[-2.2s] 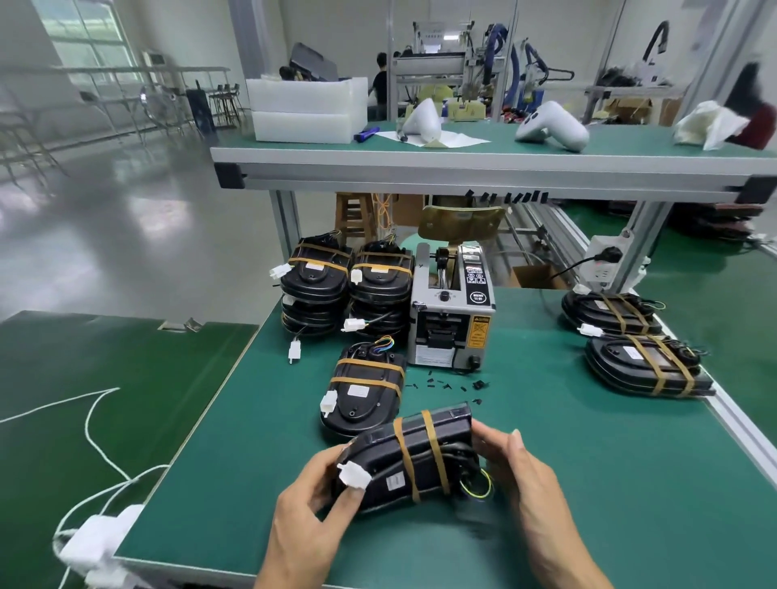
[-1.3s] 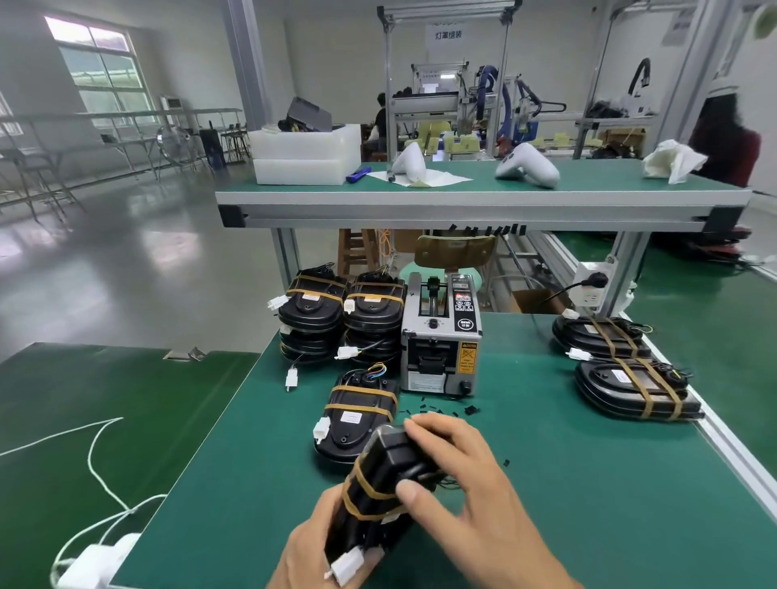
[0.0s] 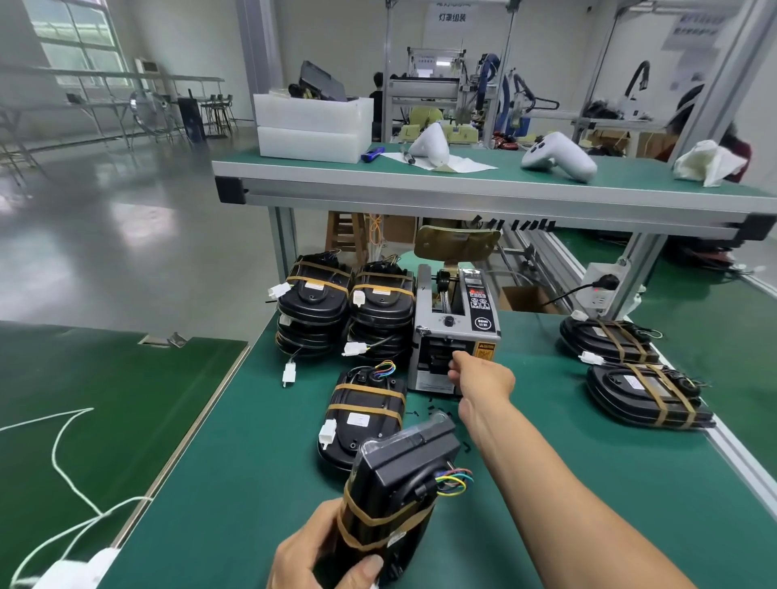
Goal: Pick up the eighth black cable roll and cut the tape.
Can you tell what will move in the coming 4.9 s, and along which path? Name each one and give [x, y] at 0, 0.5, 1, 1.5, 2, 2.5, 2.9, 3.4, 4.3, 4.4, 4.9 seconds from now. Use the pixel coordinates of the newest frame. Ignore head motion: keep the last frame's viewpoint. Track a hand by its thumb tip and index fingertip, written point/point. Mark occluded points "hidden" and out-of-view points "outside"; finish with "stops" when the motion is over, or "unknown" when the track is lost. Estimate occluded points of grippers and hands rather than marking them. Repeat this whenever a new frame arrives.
black oval cable roll with rubber bands: [391, 500] [391, 500] [391, 496] [395, 503] [394, 508] [395, 507] [396, 508] [397, 510] [398, 514] [401, 518] [357, 490]
small piece of black tape: hidden hidden [452, 392] [448, 418] [434, 438] [427, 445] [425, 445] [424, 445] hidden hidden hidden
left hand: [383, 577]/[371, 499] [386, 573]/[373, 498] [384, 575]/[371, 498] [381, 565]/[367, 497] [382, 563]/[367, 498] [383, 561]/[364, 496] [384, 560]/[363, 493] [390, 565]/[367, 496] [393, 569]/[371, 494] [391, 569]/[372, 497] [321, 508]/[337, 484]
right hand: [456, 359]/[456, 361] [449, 359]/[452, 363] [450, 397]/[457, 402] [461, 420]/[457, 424] [439, 440]/[441, 454] [431, 447]/[430, 461] [429, 447]/[428, 461] [425, 439]/[430, 462] [433, 431]/[447, 426] [428, 439]/[447, 430] [496, 503]/[486, 491]

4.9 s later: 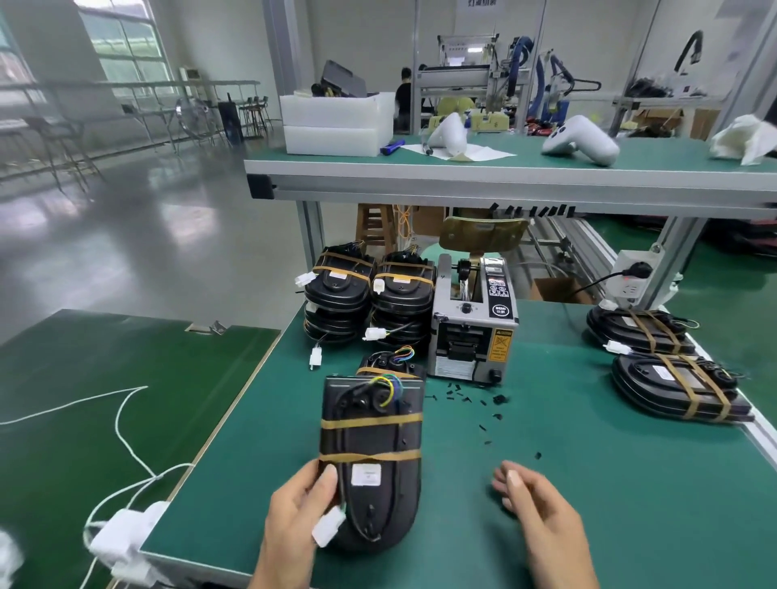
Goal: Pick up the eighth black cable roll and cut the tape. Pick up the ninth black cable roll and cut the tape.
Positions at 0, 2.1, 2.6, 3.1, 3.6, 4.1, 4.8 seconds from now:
black oval cable roll with rubber bands: [371, 459] [306, 401] stops
black oval cable roll with rubber bands: [679, 389] hidden [703, 401] [581, 392] [441, 471] [418, 484] [413, 482]

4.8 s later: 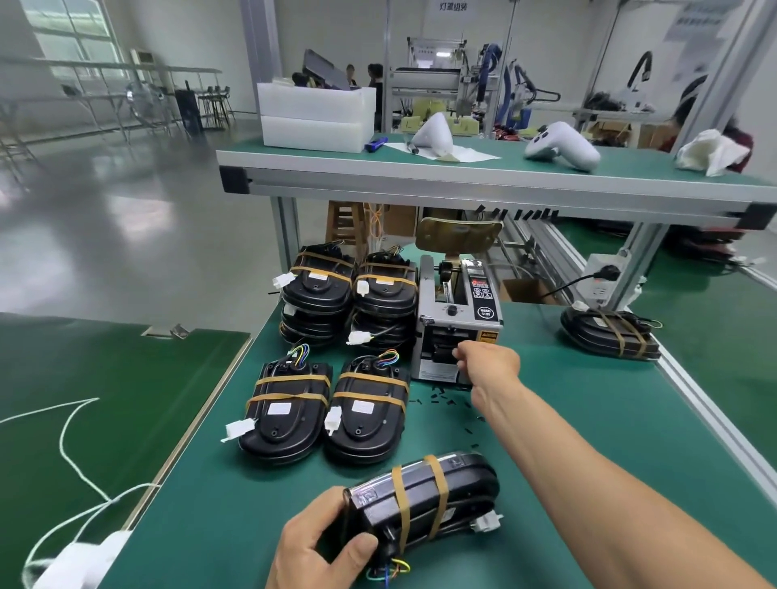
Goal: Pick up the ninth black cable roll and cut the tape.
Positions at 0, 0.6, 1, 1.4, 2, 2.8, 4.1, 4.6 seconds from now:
small piece of black tape: hidden hidden [420, 376] [411, 453] [377, 512] hidden hidden hidden
left hand: [374, 526]/[366, 472] [373, 524]/[364, 474] [372, 522]/[367, 473] [380, 528]/[374, 499] [384, 535]/[375, 512] [390, 534]/[377, 521] [391, 544]/[381, 514] [390, 546]/[379, 517]
right hand: [460, 357]/[457, 352] [451, 346]/[454, 347] [425, 376]/[425, 383] [422, 458]/[420, 463] [383, 507]/[376, 517] [371, 520]/[381, 537] [370, 507]/[382, 504] [397, 495]/[394, 488]

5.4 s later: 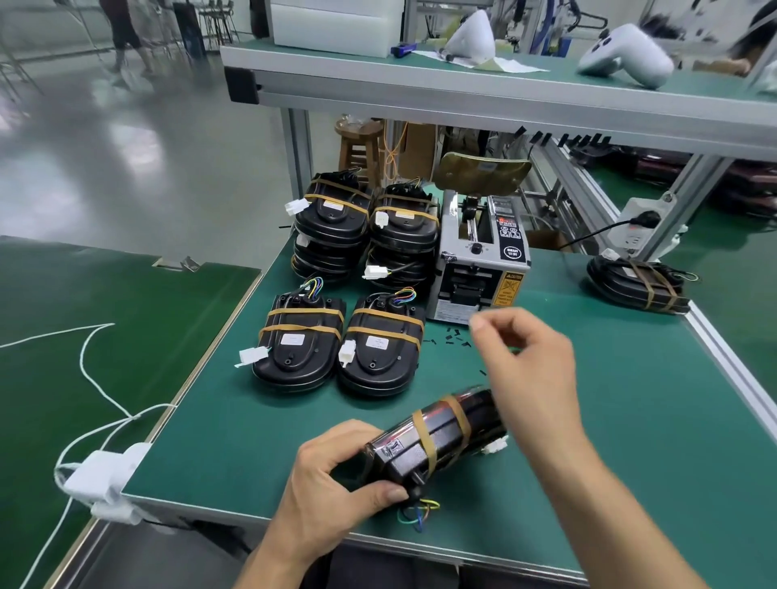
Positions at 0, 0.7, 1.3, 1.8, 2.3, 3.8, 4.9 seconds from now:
right hand: [473, 322]/[468, 328] [464, 275]/[474, 283] [456, 325]/[467, 327] [473, 286]/[481, 291] [468, 285]/[471, 289] [506, 339]/[510, 354] [512, 353]/[509, 361]

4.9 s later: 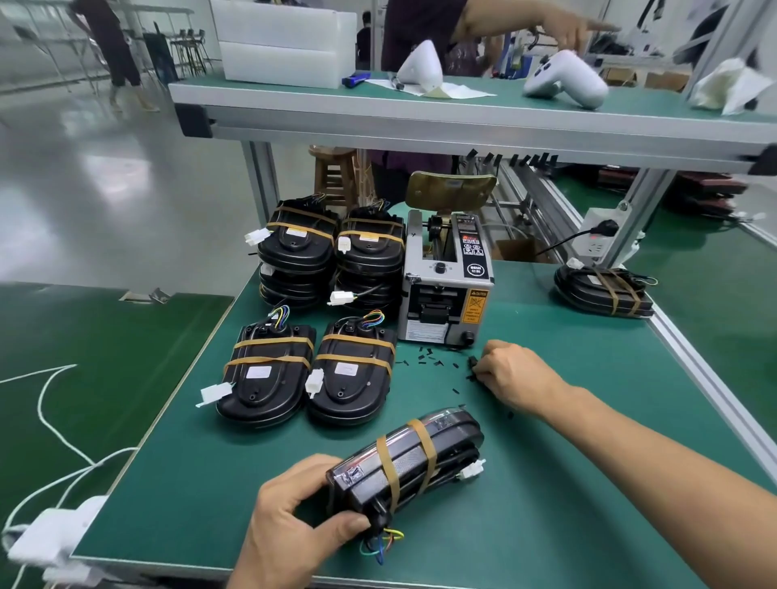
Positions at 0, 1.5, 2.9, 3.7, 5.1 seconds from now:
small piece of black tape: hidden hidden hidden [458, 416] [444, 423]
right hand: [484, 369]/[482, 377] [441, 304]/[444, 307] [441, 305]/[442, 307] [463, 423]/[465, 437] [448, 425]/[444, 426]

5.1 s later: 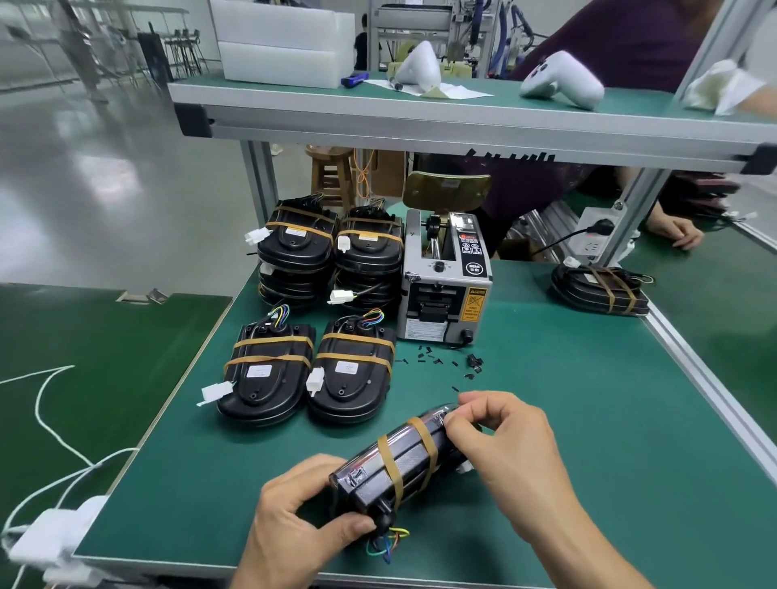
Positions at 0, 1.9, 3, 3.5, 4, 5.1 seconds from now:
black oval cable roll with rubber bands: [404, 461] [401, 458] [367, 455] stops
left hand: [370, 502]/[363, 461] [366, 518]/[365, 455] [354, 501]/[341, 437] [356, 506]/[344, 440] [357, 507]/[346, 441] [349, 483]/[337, 436]
right hand: [449, 421]/[445, 422] [444, 417]/[439, 406] [458, 318]/[450, 319] [442, 306]/[443, 308] [439, 302]/[442, 306] [416, 393]/[419, 409]

